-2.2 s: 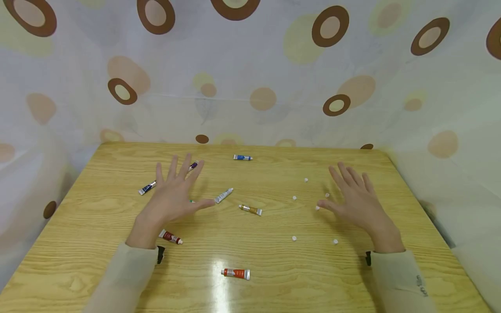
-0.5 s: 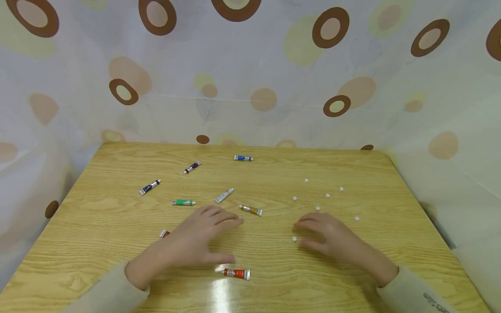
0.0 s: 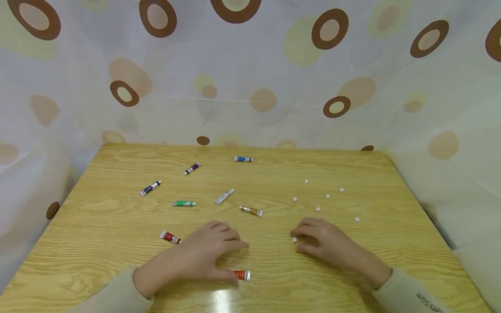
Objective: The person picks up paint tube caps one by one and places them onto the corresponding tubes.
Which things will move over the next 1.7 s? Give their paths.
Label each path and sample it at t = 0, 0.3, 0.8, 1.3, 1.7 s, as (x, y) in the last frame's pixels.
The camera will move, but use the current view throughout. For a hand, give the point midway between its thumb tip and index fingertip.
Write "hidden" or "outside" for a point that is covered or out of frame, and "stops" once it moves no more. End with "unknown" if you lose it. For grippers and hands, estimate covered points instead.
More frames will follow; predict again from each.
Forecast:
orange-red paint tube: (240, 275) (240, 275) (237, 274) (235, 273) (235, 258)
left hand: (251, 258) (246, 268) (240, 271) (238, 269) (238, 254)

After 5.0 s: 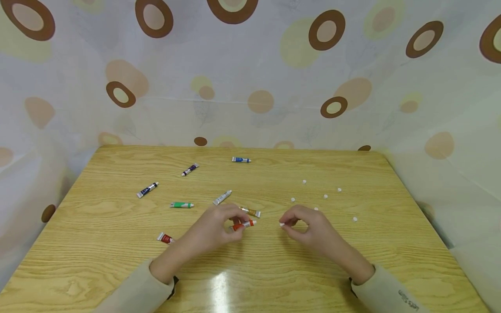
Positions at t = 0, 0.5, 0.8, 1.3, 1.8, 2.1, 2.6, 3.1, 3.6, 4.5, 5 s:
orange-red paint tube: (243, 225) (250, 231) (252, 232) stops
small white cap: (282, 224) (274, 227) (271, 229) (270, 232) stops
left hand: (252, 223) (258, 229) (260, 231) stops
right hand: (287, 224) (280, 226) (277, 228) (275, 230) stops

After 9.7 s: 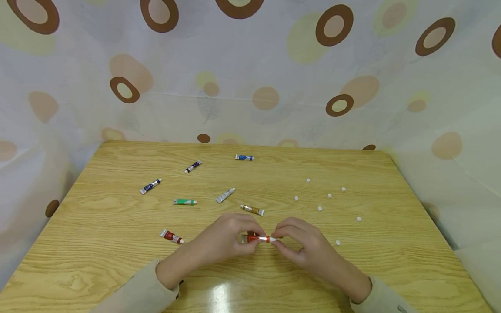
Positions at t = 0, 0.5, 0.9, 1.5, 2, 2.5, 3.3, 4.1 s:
orange-red paint tube: (258, 238) (258, 236) (258, 234) (259, 235) (260, 234) (259, 234) (259, 225) (255, 193)
small white cap: (273, 239) (273, 236) (273, 235) (272, 235) (272, 234) (272, 235) (271, 226) (268, 194)
left hand: (267, 237) (267, 235) (266, 233) (266, 231) (266, 230) (267, 231) (266, 221) (263, 194)
right hand: (277, 238) (276, 236) (276, 234) (276, 235) (276, 233) (276, 233) (275, 225) (291, 219)

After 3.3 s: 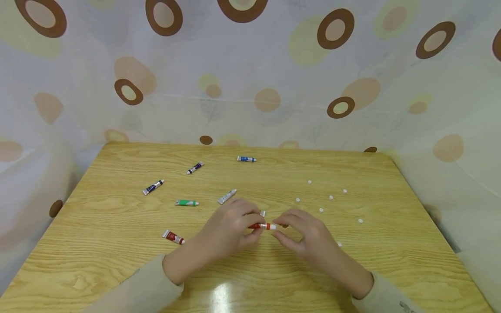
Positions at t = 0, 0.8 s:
orange-red paint tube: (261, 226) (257, 194)
small white cap: (273, 227) (270, 195)
left hand: (268, 222) (265, 196)
right hand: (277, 226) (293, 220)

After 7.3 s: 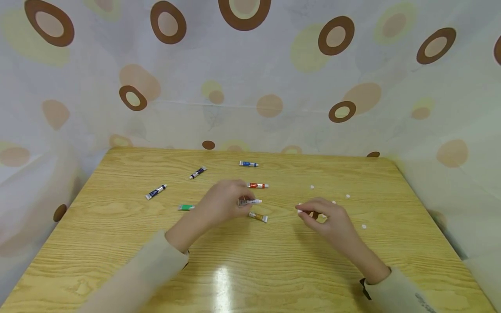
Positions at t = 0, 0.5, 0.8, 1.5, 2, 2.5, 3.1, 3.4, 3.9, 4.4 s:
silver-white paint tube: hidden (257, 210) (261, 215) (264, 219) stops
small white cap: hidden (284, 214) (279, 215) (278, 219) stops

